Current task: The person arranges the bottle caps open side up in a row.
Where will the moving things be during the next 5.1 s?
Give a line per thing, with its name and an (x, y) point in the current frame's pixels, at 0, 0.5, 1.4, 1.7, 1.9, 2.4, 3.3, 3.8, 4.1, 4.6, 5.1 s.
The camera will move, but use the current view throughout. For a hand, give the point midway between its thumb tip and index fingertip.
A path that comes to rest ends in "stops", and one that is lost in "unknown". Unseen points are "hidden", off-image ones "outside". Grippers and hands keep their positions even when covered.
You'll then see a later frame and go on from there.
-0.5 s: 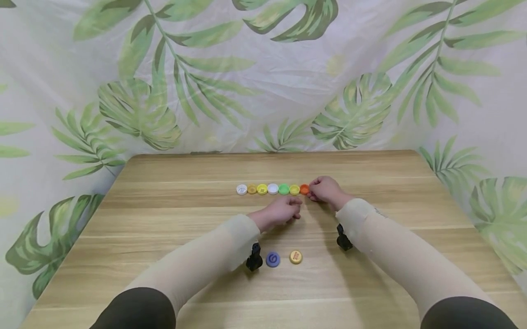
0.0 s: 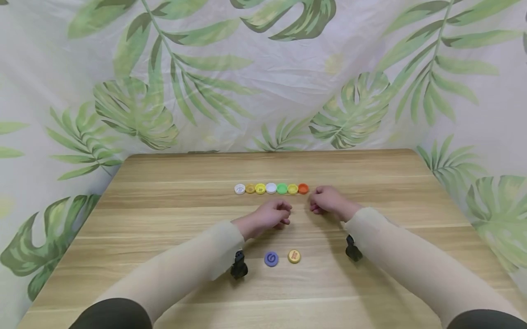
amber bottle cap with printed top: (294, 256) (294, 256) (289, 222) (294, 208) (298, 200) (312, 191) (321, 189) (322, 192) (319, 189) (315, 188) (313, 187)
left hand: (281, 211) (278, 231) (277, 212) (281, 201) (285, 196) (299, 190) (314, 187) (320, 193) (321, 200) (311, 207) (301, 210)
right hand: (298, 201) (287, 245) (281, 220) (287, 204) (290, 197) (304, 191) (313, 188) (314, 190) (314, 189) (308, 185) (309, 184)

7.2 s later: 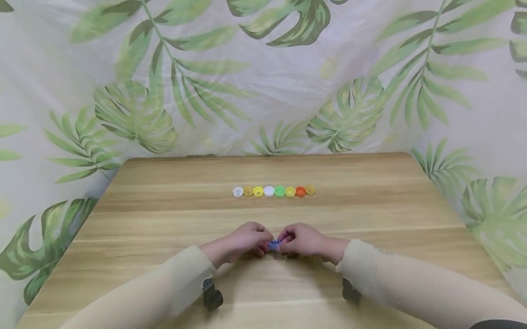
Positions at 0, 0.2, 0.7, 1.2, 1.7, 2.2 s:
blue bottle cap: (274, 246) (277, 232) (285, 206) (301, 191) (314, 190) (323, 189)
left hand: (263, 239) (266, 227) (271, 202) (289, 190) (305, 188) (302, 202)
right hand: (268, 246) (269, 233) (279, 207) (293, 188) (306, 187) (318, 189)

